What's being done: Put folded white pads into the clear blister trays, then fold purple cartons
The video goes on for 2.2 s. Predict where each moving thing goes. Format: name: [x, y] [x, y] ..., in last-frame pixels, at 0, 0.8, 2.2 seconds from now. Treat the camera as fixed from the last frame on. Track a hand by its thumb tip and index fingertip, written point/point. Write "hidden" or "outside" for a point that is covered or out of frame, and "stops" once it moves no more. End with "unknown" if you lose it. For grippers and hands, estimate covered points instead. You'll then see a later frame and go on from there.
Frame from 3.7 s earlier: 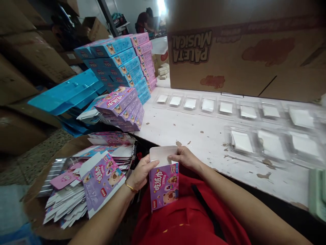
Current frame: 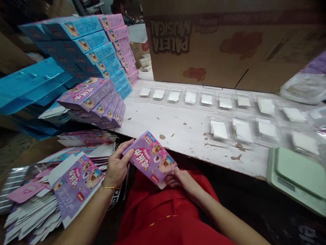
purple printed carton: [151, 159] [160, 158] [165, 170]
left hand: [134, 152]/[134, 141] [157, 179]/[155, 148] [161, 187]/[169, 173]
right hand: [178, 164]/[169, 173] [229, 134]/[229, 135] [178, 178]/[167, 161]

